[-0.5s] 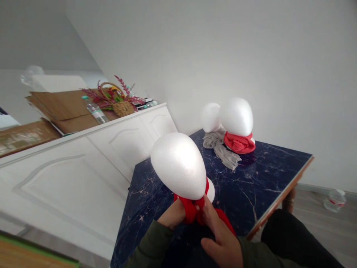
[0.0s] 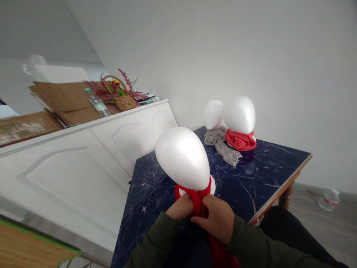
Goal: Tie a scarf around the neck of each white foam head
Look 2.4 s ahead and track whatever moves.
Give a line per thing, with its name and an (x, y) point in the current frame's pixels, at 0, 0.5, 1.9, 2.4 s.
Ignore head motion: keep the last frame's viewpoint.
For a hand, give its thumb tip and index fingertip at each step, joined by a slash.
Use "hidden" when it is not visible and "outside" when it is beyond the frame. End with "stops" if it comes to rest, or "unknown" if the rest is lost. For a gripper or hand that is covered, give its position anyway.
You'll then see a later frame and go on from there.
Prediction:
white foam head: (183, 160) (183, 160) (260, 132) (279, 128)
bright red scarf: (197, 201) (196, 203) (276, 184) (281, 175)
left hand: (205, 200)/(210, 192) (176, 194)/(180, 191) (184, 187)/(185, 181) (183, 186)/(185, 181)
right hand: (196, 217)/(204, 212) (226, 187)/(229, 187) (291, 162)/(289, 154) (295, 164)/(292, 163)

